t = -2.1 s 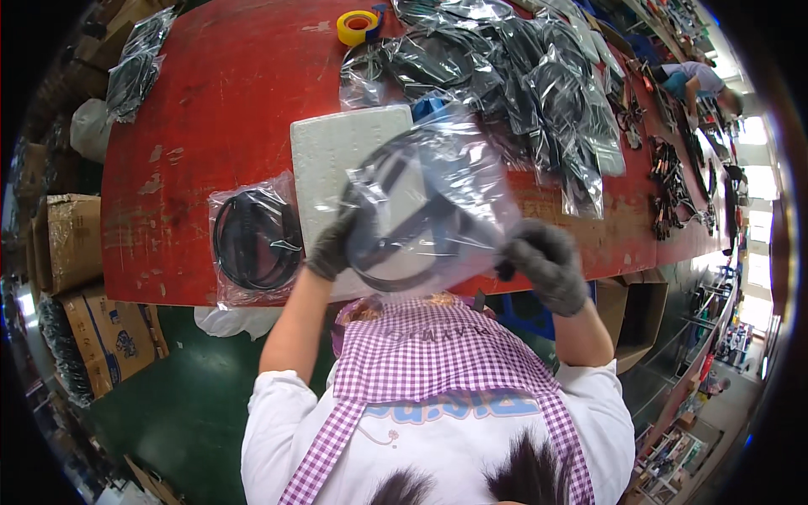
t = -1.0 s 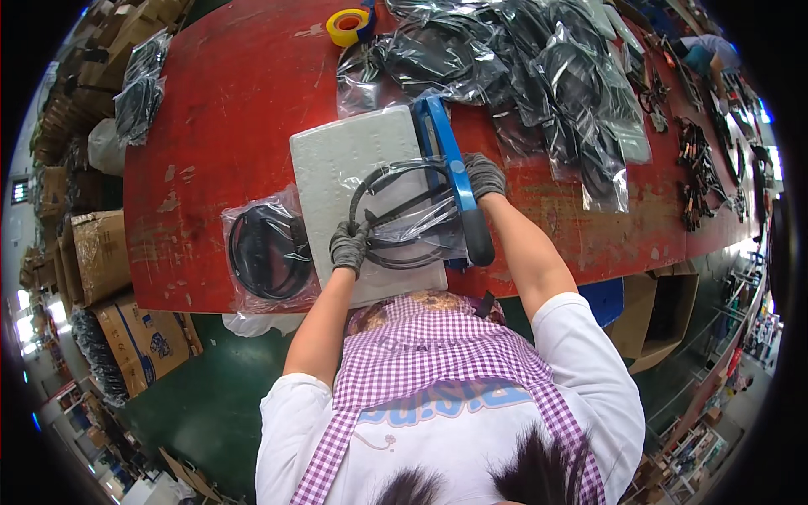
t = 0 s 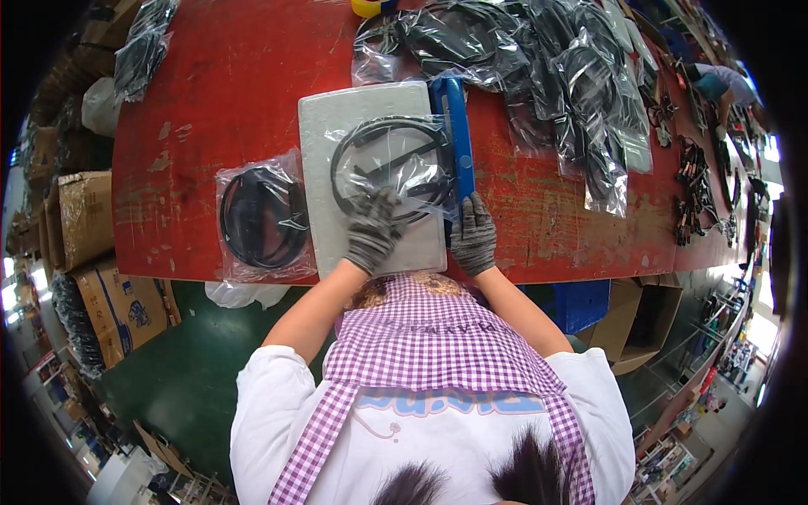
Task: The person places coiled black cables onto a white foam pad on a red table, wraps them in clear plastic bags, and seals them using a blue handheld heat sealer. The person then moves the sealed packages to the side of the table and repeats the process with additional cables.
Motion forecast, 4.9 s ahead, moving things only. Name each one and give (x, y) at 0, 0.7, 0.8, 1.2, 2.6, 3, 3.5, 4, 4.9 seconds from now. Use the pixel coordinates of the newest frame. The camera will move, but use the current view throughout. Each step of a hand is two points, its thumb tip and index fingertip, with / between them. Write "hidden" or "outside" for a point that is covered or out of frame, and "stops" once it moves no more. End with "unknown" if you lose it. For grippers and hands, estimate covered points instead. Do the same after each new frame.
bagged black cable coil: (391, 170) (390, 176) (391, 175) (390, 174) (258, 213) stops
bagged black cable coil: (603, 168) (603, 168) (603, 168) (603, 168) (577, 147) (484, 178) (391, 223) (390, 168) (388, 170)
left hand: (397, 224)/(388, 194) (351, 201)/(324, 195) (355, 204)/(344, 202) (353, 197)/(352, 191) (284, 244)/(277, 243) (326, 245)/(352, 260) (338, 208)/(340, 204) (340, 155)/(338, 151) (377, 215)/(384, 221)
right hand: (460, 222)/(468, 200) (460, 222)/(467, 201) (459, 221)/(467, 200) (459, 222)/(467, 201) (628, 83)/(619, 96) (583, 228)/(558, 218) (469, 263)/(469, 278) (489, 196)/(492, 191) (456, 224)/(459, 204)

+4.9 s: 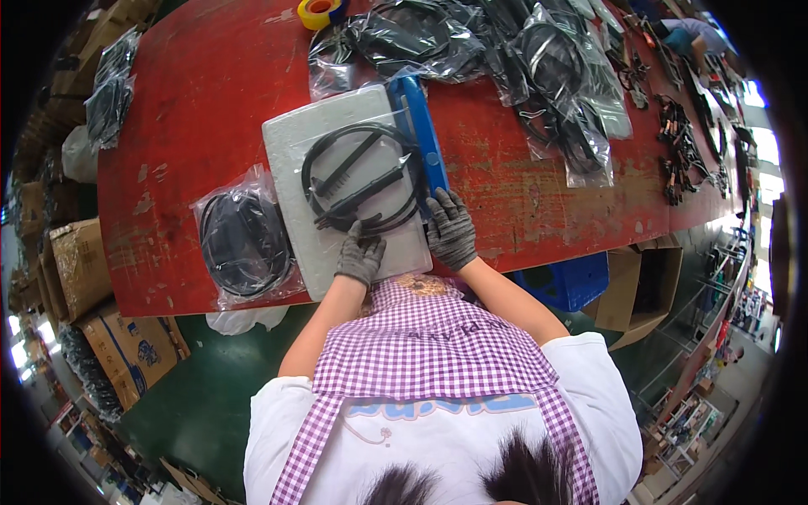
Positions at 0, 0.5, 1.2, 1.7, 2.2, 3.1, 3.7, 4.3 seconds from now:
bagged black cable coil: (361, 178) (360, 175) (253, 213) (254, 234) (244, 240) stops
bagged black cable coil: (583, 145) (583, 145) (583, 145) (585, 99) (476, 211) (379, 184) (366, 189) (366, 189)
left hand: (356, 224)/(364, 229) (372, 208)/(377, 213) (220, 236)/(217, 226) (220, 249)/(210, 244) (262, 225)/(272, 216) (331, 186)/(329, 177) (328, 207)/(332, 202) (325, 210)/(326, 207)
right hand: (434, 222)/(434, 203) (434, 218)/(437, 197) (548, 152)/(542, 155) (598, 106)/(596, 117) (654, 221)/(641, 222) (472, 207)/(475, 197) (439, 222)/(440, 201) (438, 221)/(438, 201)

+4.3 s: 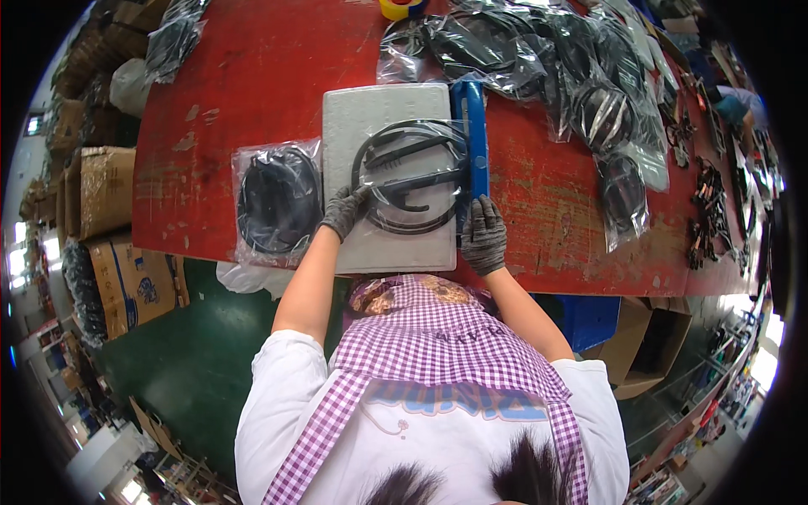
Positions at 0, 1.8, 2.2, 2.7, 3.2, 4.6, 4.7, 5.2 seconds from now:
bagged black cable coil: (410, 175) (286, 198) (280, 202) (195, 175) (144, 130) (154, 96) stops
stack of bagged cable coils: (278, 203) (270, 204) (274, 204) (195, 176) (147, 131) (155, 97) stops
left hand: (365, 187)/(367, 185) (304, 249)/(316, 250) (312, 257)/(321, 247) (203, 217)/(210, 207) (151, 160)/(157, 155) (281, 224)/(287, 214) (301, 218)/(306, 207) (360, 266)/(359, 256)
right hand: (472, 222)/(477, 202) (311, 155)/(334, 117) (285, 151)/(303, 166) (224, 145)/(236, 146) (191, 121)/(207, 104) (581, 238)/(559, 236) (604, 269)/(585, 266) (606, 249)/(590, 258)

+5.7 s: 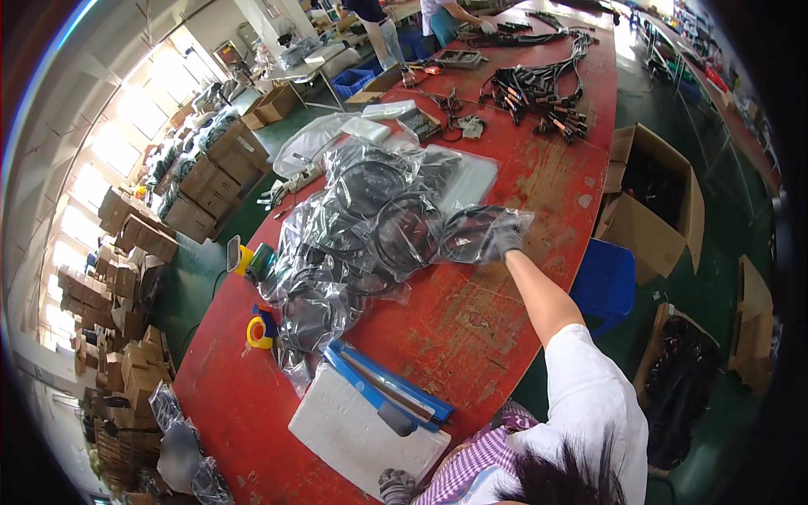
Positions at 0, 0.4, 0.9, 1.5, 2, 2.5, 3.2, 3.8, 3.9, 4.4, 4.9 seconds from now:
blue heat sealer: (385, 390) (385, 390) (385, 390) (385, 390) (385, 390) (379, 379) (377, 381) (371, 381) (366, 384) (379, 385) (379, 385)
bagged black cable coil: (480, 235) (365, 300) (387, 471) (387, 418) (372, 418) (371, 418) (372, 415) (369, 417) (366, 420) (314, 481) (328, 489)
bagged black cable coil: hidden hidden (312, 316) (312, 316) (312, 316) (312, 316) (312, 316) (312, 316) (312, 316) (329, 301) (265, 378)
left hand: (420, 480)/(407, 476) (384, 460)/(390, 448) (357, 485)/(356, 475) (348, 431)/(351, 433) (342, 441)/(343, 441) (362, 451)/(360, 456) (367, 446)/(366, 445) (366, 449)/(366, 447) (363, 453)/(363, 448) (337, 502)/(333, 500) (349, 496)/(351, 495)
right hand: (492, 228)/(498, 232) (331, 254)/(318, 233) (438, 456)/(448, 460) (417, 363)/(428, 355) (355, 364)/(362, 355) (414, 418)/(403, 406) (412, 419)/(408, 412) (405, 415)/(395, 404) (388, 404)/(383, 380) (356, 307)/(363, 309) (235, 358)/(241, 356)

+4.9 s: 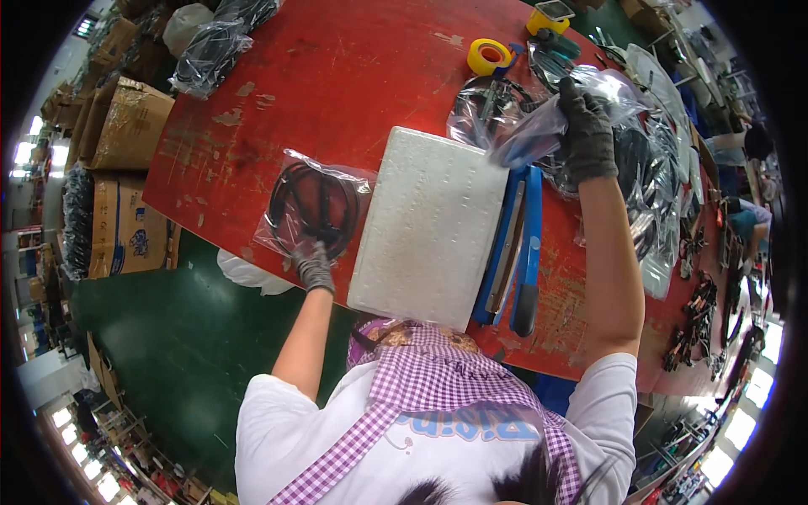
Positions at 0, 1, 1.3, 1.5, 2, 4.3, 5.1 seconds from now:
bagged black cable coil: (540, 129) (454, 228) (449, 228) (452, 234) (456, 232) (309, 211) (309, 211)
bagged black cable coil: (484, 111) (484, 111) (484, 111) (484, 111) (484, 111) (463, 108) (449, 277)
left hand: (320, 239)/(320, 238) (410, 200)/(411, 196) (410, 205)/(412, 201) (409, 233)/(411, 232) (406, 258)/(418, 247) (380, 187)/(397, 194) (399, 256)/(403, 252)
right hand: (564, 84)/(558, 86) (533, 278)/(535, 275) (485, 295)/(510, 276) (491, 298)/(507, 280) (492, 299)/(508, 281) (495, 100)/(487, 79) (528, 288)/(527, 283)

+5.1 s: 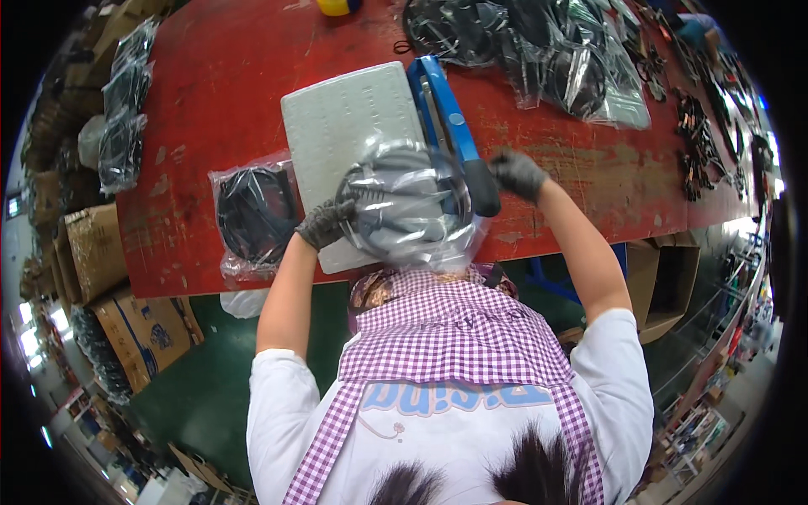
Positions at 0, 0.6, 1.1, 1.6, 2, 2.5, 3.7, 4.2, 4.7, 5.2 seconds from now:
bagged black cable coil: (407, 202) (383, 154) (383, 155) (382, 157) (382, 157) (381, 156) (250, 221) stops
bagged black cable coil: (448, 28) (448, 28) (448, 28) (448, 28) (448, 28) (448, 28) (300, 74) (374, 240) (392, 172) (378, 153)
left hand: (347, 208)/(352, 203) (347, 184)/(344, 175) (351, 185)/(347, 178) (350, 187)/(346, 181) (350, 186)/(347, 182) (344, 187)/(351, 183) (277, 244)/(283, 239) (328, 238)/(338, 228) (343, 179)/(346, 173) (337, 170)/(337, 164)
right hand: (484, 170)/(483, 166) (472, 195)/(473, 189) (455, 195)/(464, 164) (454, 202)/(458, 177) (454, 201)/(457, 177) (490, 99)/(481, 105) outside (459, 248)/(457, 254) (476, 187)/(479, 179) (447, 199)/(460, 167)

